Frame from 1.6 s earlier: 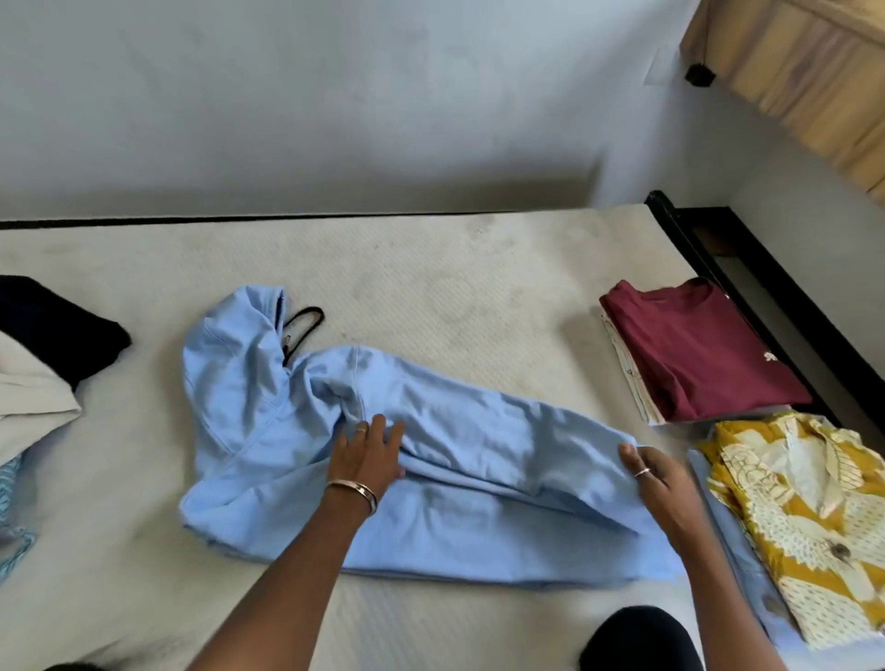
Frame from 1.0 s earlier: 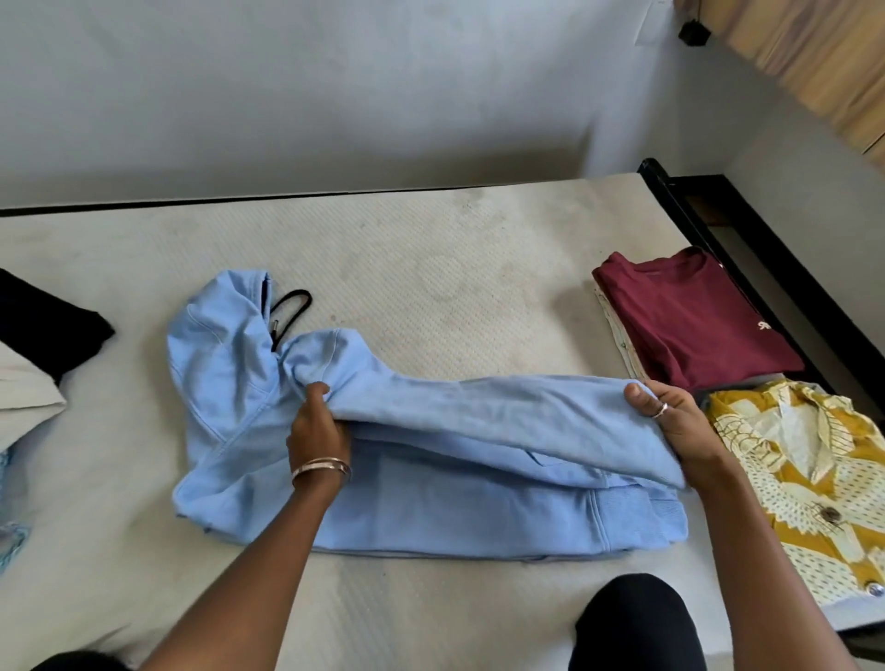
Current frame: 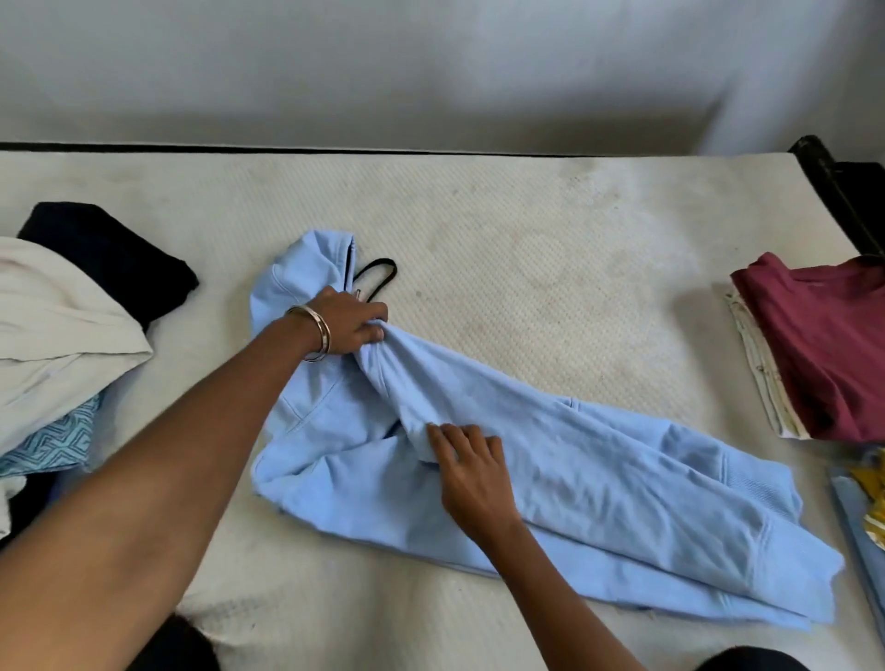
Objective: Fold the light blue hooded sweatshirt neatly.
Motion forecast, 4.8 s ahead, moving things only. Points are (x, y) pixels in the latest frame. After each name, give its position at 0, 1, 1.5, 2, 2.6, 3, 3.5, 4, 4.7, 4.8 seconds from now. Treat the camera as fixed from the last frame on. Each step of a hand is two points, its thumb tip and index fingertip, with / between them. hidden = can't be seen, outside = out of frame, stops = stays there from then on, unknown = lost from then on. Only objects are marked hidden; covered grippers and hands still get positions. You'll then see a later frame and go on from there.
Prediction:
light blue hooded sweatshirt: (505, 470) (489, 470) (485, 461) (503, 477) (499, 473) (485, 474) (464, 471) (462, 462) (483, 477) (475, 482)
left hand: (381, 328)/(374, 321) (475, 490)/(466, 398) (481, 486)/(459, 389) (455, 410)/(439, 381) (274, 371)/(281, 370) (187, 382)/(202, 385) (181, 354)/(181, 351) (302, 367)/(319, 374) (304, 382)/(300, 373) (295, 447)/(294, 453)
right hand: (446, 462)/(437, 431) (669, 477)/(712, 502) (712, 450)/(719, 443) (537, 461)/(562, 427) (364, 495)/(407, 420) (353, 452)/(395, 409) (328, 408)/(362, 368) (347, 391)/(344, 372) (357, 424)/(365, 401) (321, 488)/(318, 460)

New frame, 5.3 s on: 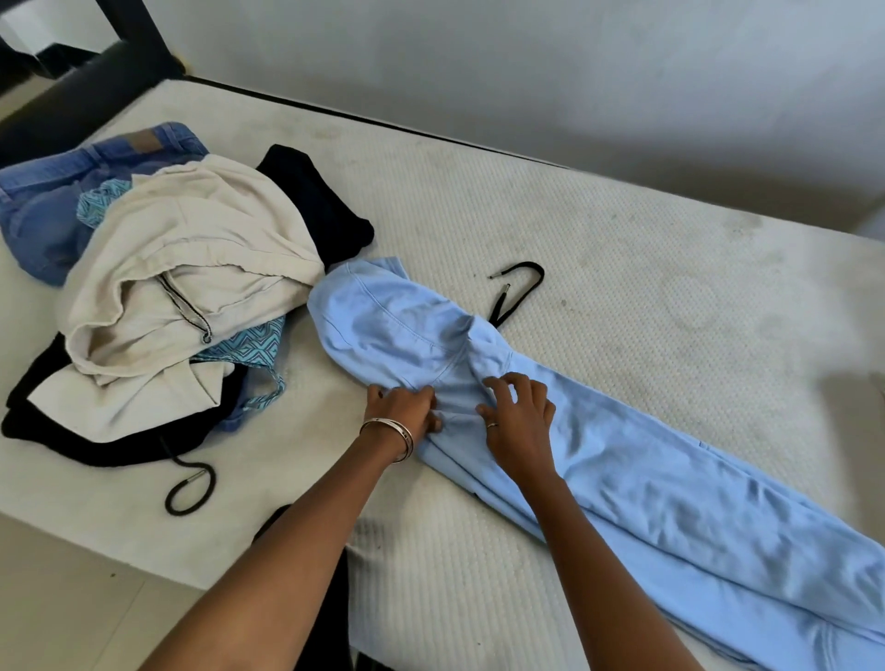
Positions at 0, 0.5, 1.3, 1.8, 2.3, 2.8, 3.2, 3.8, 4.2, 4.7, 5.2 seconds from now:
light blue hooded sweatshirt: (602, 484) (597, 484) (633, 502) (701, 544) (714, 537) (695, 529) (683, 525) (673, 551) (669, 525) (662, 520) (661, 524)
left hand: (433, 406)/(429, 405) (398, 362)/(365, 358) (444, 344)/(438, 322) (556, 482)/(561, 484) (498, 428)/(547, 401) (463, 384)/(470, 376) (493, 345)/(490, 345) (654, 463)/(668, 437) (493, 370)/(528, 342) (499, 338)/(497, 328) (441, 406)/(454, 391)
right hand: (482, 411)/(487, 387) (496, 391)/(517, 365) (607, 369)/(557, 369) (579, 431)/(606, 396) (599, 414)/(607, 382) (585, 444)/(578, 438) (562, 455)/(567, 426) (755, 417)/(658, 404) (736, 462)/(708, 465) (584, 421)/(596, 400) (516, 494)/(521, 449)

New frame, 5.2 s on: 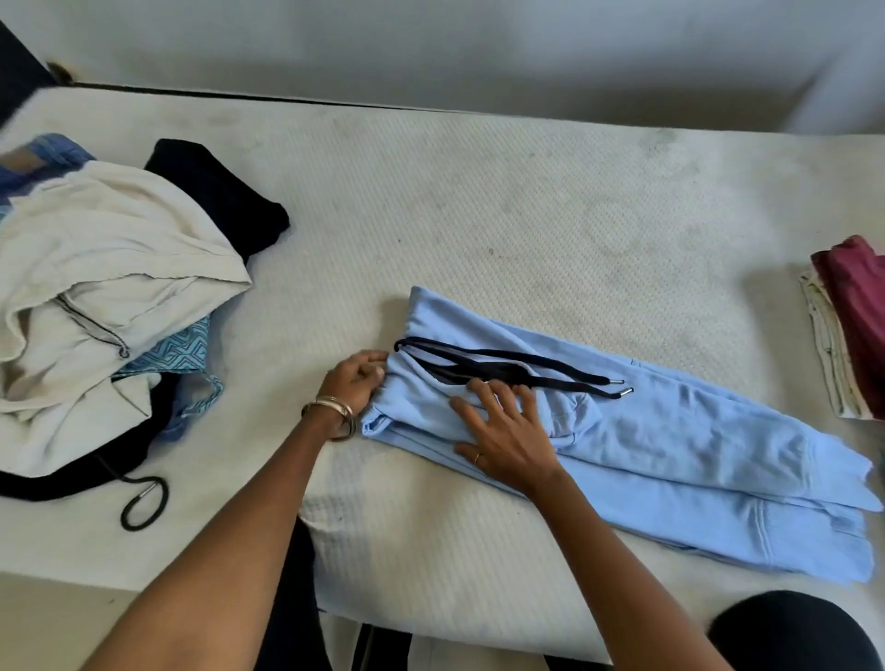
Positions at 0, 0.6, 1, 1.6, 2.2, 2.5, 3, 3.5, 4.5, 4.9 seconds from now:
light blue hooded sweatshirt: (602, 443) (635, 460) (610, 442) (725, 572) (837, 518) (824, 507) (760, 526) (555, 519) (570, 476) (567, 488)
left hand: (379, 374)/(390, 358) (401, 385)/(394, 347) (434, 370)/(426, 351) (577, 345)/(568, 282) (646, 430)/(611, 402) (693, 447)/(611, 407) (644, 503)/(610, 455) (471, 449)/(470, 469) (514, 341)/(494, 336) (499, 441)/(486, 450)
right hand: (466, 444)/(463, 400) (564, 431)/(532, 406) (538, 386)/(567, 369) (699, 332)/(638, 352) (862, 509)/outside (770, 484)/(842, 583) (746, 477)/(757, 487) (604, 460)/(642, 440) (648, 375)/(645, 380) (632, 435)/(638, 451)

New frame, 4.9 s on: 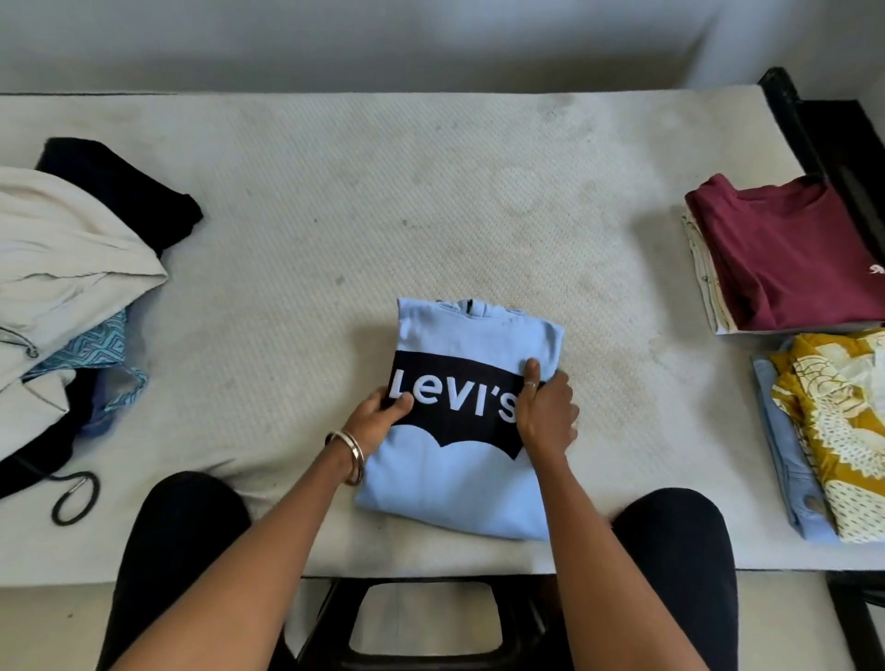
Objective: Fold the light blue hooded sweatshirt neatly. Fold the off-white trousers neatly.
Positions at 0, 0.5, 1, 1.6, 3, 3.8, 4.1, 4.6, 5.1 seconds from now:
light blue hooded sweatshirt: (463, 418) (466, 395) (464, 420) (587, 263) (623, 232) stops
off-white trousers: (62, 284) (62, 284) (62, 284) (62, 284) (62, 284) (53, 299) (34, 321) (112, 265) (254, 176)
left hand: (414, 392)/(408, 404) (392, 423)/(384, 440) (415, 432)/(404, 443) (589, 230)/(576, 225) (284, 346)/(303, 341) outside outside outside outside
right hand: (534, 371)/(547, 387) (532, 446)/(535, 460) (519, 425)/(517, 449) (700, 210)/(694, 214) (388, 316)/(371, 316) (190, 337)/(165, 342) (91, 316)/(95, 289) (165, 284)/(259, 275) outside

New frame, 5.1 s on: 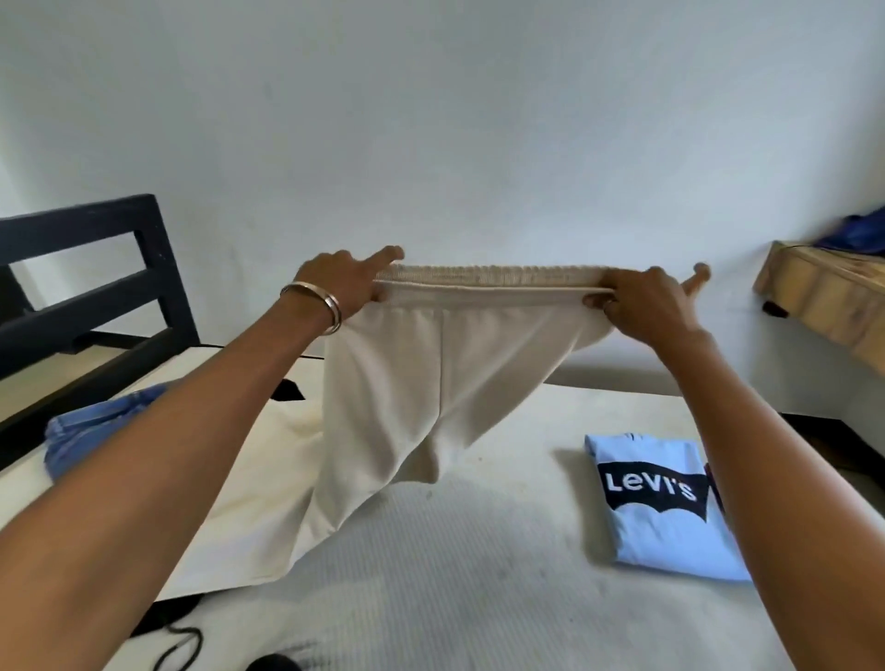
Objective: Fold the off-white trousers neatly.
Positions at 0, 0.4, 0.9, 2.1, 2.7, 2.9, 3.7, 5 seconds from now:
off-white trousers: (401, 415) (422, 449) (411, 474) (421, 473) (407, 468) (386, 451) (401, 407) (450, 379)
left hand: (386, 284)/(387, 258) (359, 289)/(345, 288) (383, 338)/(375, 323) (455, 372)/(439, 379) (409, 313)/(416, 314) (412, 277)/(421, 282) (450, 201)/(422, 168) (591, 56)/(577, 38)
right hand: (606, 290)/(605, 290) (590, 342)/(598, 339) (604, 351)/(665, 357) (514, 269)/(516, 261) (504, 345)/(502, 310) (464, 381)/(448, 344) (511, 251)/(533, 208) (454, 297)/(509, 310)

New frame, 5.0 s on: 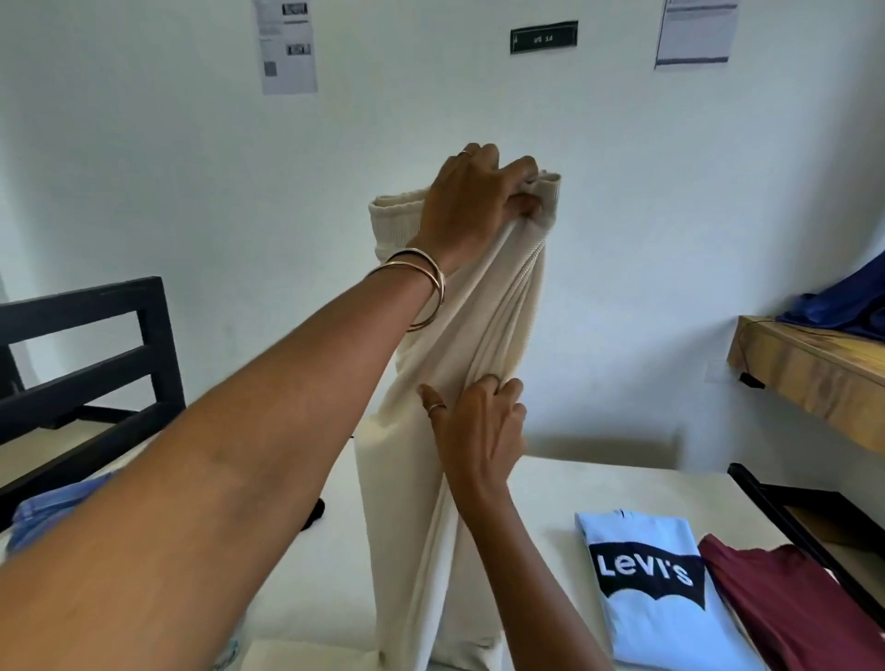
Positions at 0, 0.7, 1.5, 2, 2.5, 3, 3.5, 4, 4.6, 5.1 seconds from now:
off-white trousers: (422, 463) (422, 456) (446, 438) (526, 452) (521, 484) outside outside outside outside outside
left hand: (531, 193)/(521, 179) (501, 192)/(487, 177) (427, 148)/(414, 136) (358, 212)/(342, 217) (296, 392)/(294, 379) outside outside outside outside outside
right hand: (426, 385)/(478, 396) (458, 435)/(476, 431) (542, 440)/(546, 461) (625, 406)/(629, 405) (584, 530)/(577, 504) outside outside outside outside outside

